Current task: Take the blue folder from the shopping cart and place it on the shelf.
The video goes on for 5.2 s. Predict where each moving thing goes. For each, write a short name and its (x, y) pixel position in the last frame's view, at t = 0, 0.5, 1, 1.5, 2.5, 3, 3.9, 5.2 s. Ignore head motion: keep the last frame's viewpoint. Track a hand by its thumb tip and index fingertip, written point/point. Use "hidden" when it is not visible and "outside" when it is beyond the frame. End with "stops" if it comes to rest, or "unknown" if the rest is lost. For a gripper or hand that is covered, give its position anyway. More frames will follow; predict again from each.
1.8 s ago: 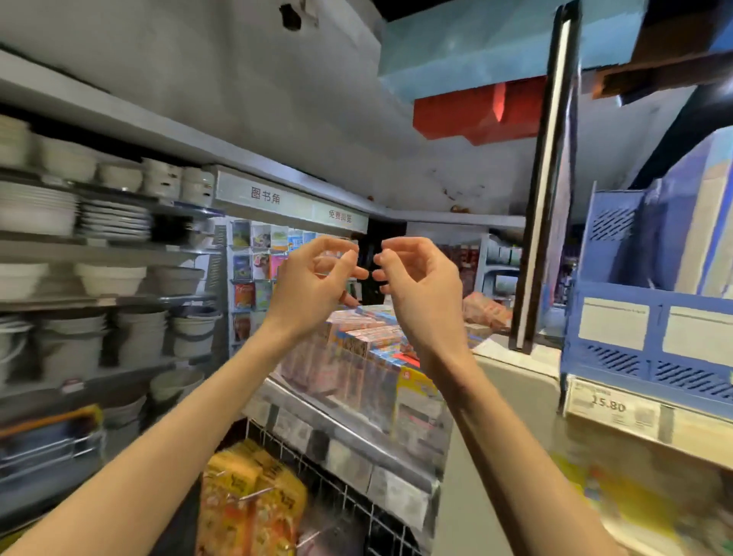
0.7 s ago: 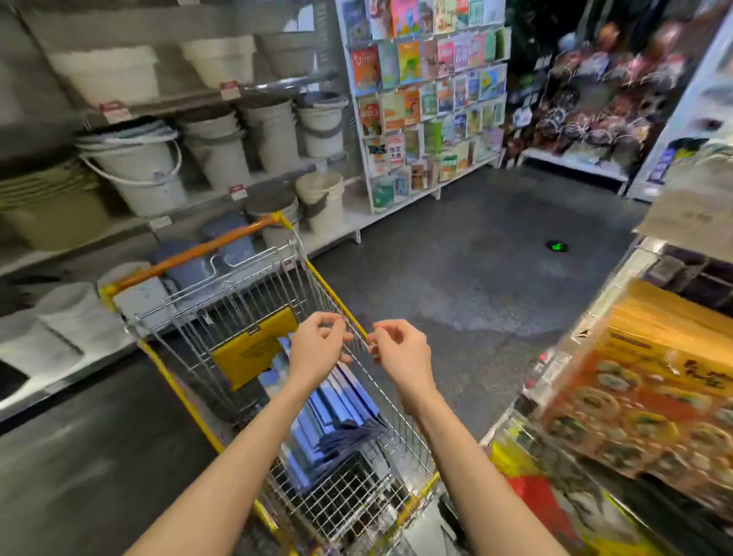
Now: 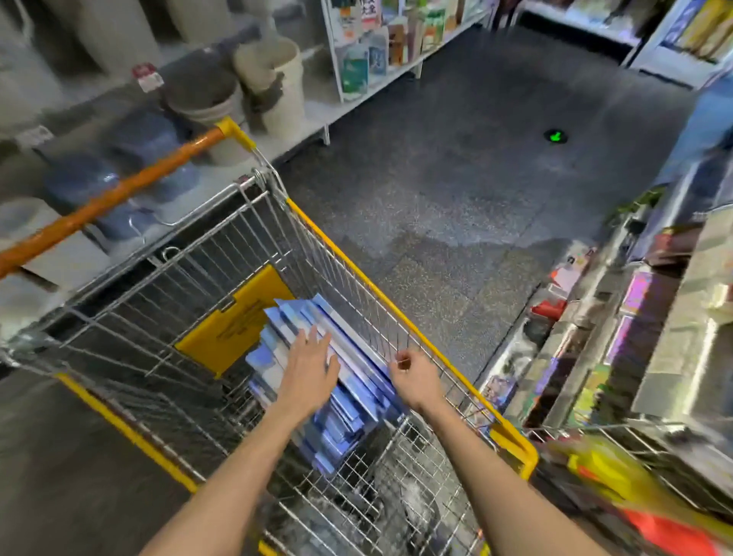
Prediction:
bunch of blue folders: (360, 351) (363, 354) (376, 355) (368, 342) (443, 336) (436, 340) (456, 334) hidden
left hand: (333, 353)/(325, 328) (324, 357)/(321, 323) (313, 359)/(318, 329) (341, 302)/(326, 306) (473, 381)/(456, 381) (484, 369)/(435, 288) (494, 320)/(493, 289) unknown
right hand: (390, 365)/(393, 362) (349, 358)/(370, 349) (367, 350)/(375, 336) (360, 341)/(368, 331) (497, 405)/(453, 364) (525, 452)/(469, 398) (472, 428)/(477, 360) unknown

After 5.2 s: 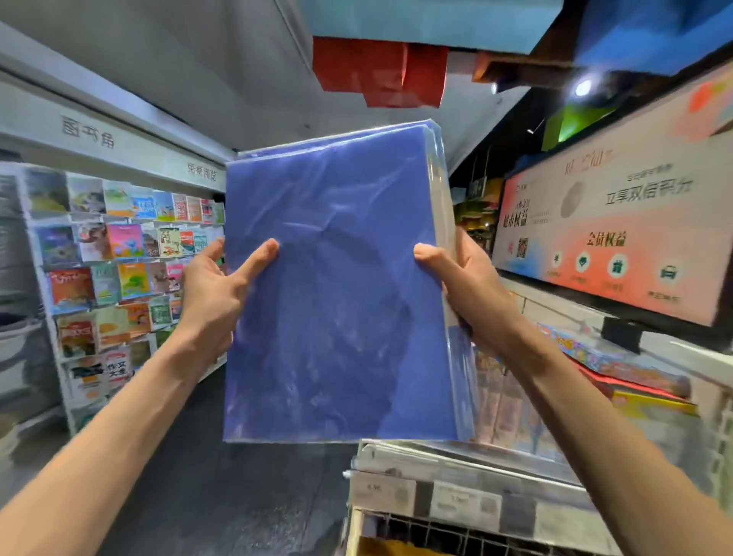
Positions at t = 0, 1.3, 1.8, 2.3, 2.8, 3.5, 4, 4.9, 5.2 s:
bunch of blue folders: (344, 292) outside outside outside outside outside outside outside outside
left hand: (277, 244)/(267, 233) outside/(699, 194) outside outside outside outside outside outside outside
right hand: (415, 248)/(415, 229) outside outside outside outside outside outside outside outside

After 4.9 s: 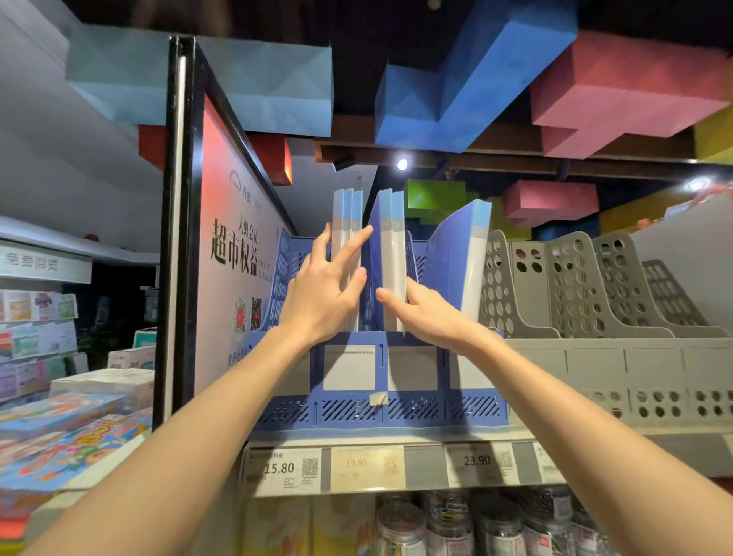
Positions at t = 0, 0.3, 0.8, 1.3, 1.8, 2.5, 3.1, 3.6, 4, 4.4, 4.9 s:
bunch of blue folders: (388, 264) (392, 257) (417, 261) (417, 261) (417, 261) hidden hidden hidden hidden hidden hidden
left hand: (364, 266)/(369, 223) (367, 267)/(370, 223) (338, 283)/(342, 239) (327, 298)/(335, 289) outside/(9, 412) unknown
right hand: (378, 288)/(382, 288) (380, 294)/(388, 292) (422, 292)/(414, 289) (415, 301)/(408, 303) (101, 444)/(109, 439) unknown

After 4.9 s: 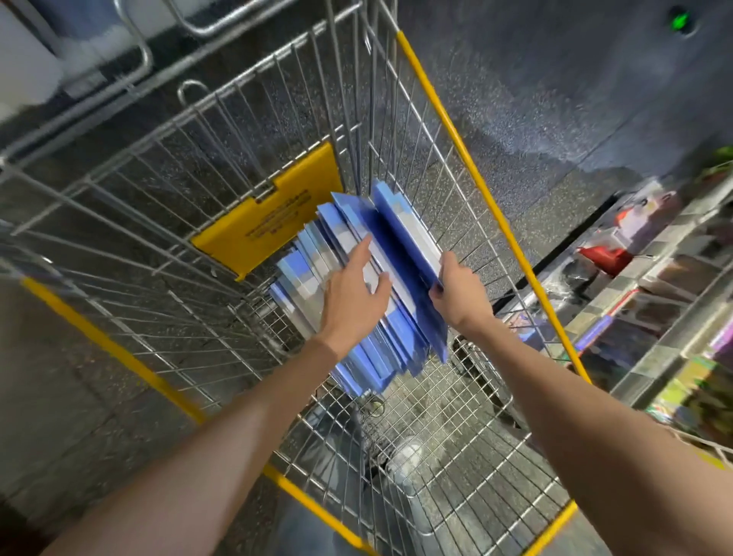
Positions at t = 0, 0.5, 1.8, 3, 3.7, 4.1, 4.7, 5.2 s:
blue plastic folder: (412, 252) (411, 244) outside outside outside hidden hidden hidden
left hand: (390, 271)/(372, 232) (461, 228)/(397, 235) unknown
right hand: (443, 284)/(445, 275) (442, 333)/(451, 308) unknown

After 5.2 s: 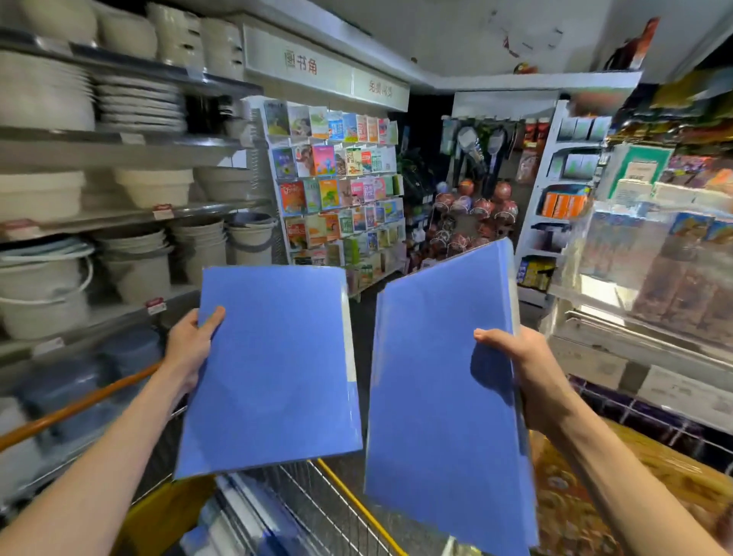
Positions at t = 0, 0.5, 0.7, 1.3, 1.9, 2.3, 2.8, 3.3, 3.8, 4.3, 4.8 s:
blue plastic folder: (273, 369) (229, 499) (218, 534) outside outside outside outside hidden hidden hidden hidden
blue plastic folder: (464, 395) (359, 436) (349, 447) (265, 455) (268, 454) (280, 458) (287, 459) (424, 402) outside hidden hidden
blue plastic folder: (444, 401) (339, 452) (320, 467) (252, 465) (250, 468) (263, 471) (272, 469) (395, 410) outside hidden outside
left hand: (225, 309)/(227, 313) (200, 448)/(200, 452) (191, 503)/(178, 503) (263, 383)/(293, 415) (254, 400)/(283, 406) (270, 403)/(299, 410) (286, 401)/(312, 408) (391, 328)/(384, 312) outside unknown
right hand: (474, 330)/(467, 325) (351, 398)/(350, 398) (328, 415)/(327, 415) (246, 422)/(252, 407) (262, 423)/(256, 403) (273, 424)/(271, 403) (268, 444)/(272, 403) (437, 364)/(431, 340) unknown

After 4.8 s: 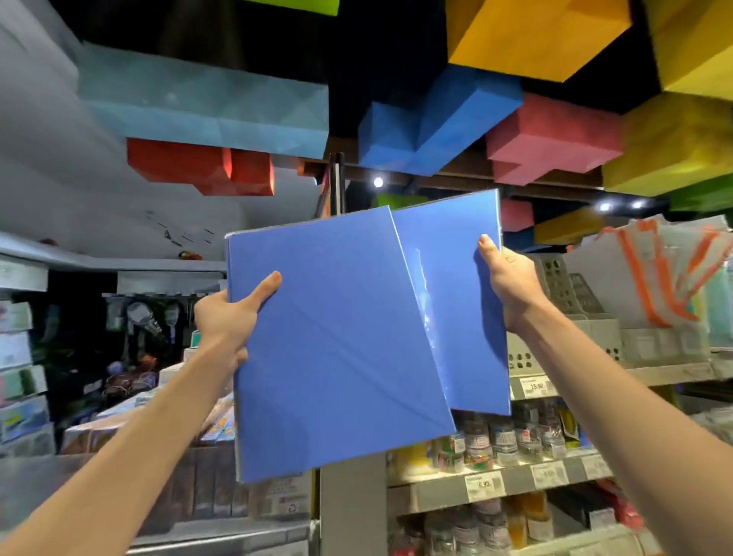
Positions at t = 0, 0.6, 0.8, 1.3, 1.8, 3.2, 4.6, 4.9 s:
blue plastic folder: (458, 300) (437, 233) (431, 215) (400, 244) (388, 250) hidden (403, 275) (403, 275)
blue plastic folder: (332, 344) (333, 332) (326, 330) (325, 330) (316, 328) (380, 298) (539, 239) (521, 245)
left hand: (283, 275)/(271, 293) (304, 259)/(288, 266) (300, 258)/(282, 263) (301, 256)/(274, 264) (291, 257)/(267, 258) (344, 243)/(326, 248) (466, 273)/(450, 252) (462, 283)/(452, 251)
right hand: (475, 227)/(478, 257) (465, 184)/(456, 205) (453, 169)/(447, 182) (403, 223)/(408, 221) (390, 255)/(393, 244) (424, 271)/(413, 273) (562, 219)/(560, 211) (546, 223)/(542, 219)

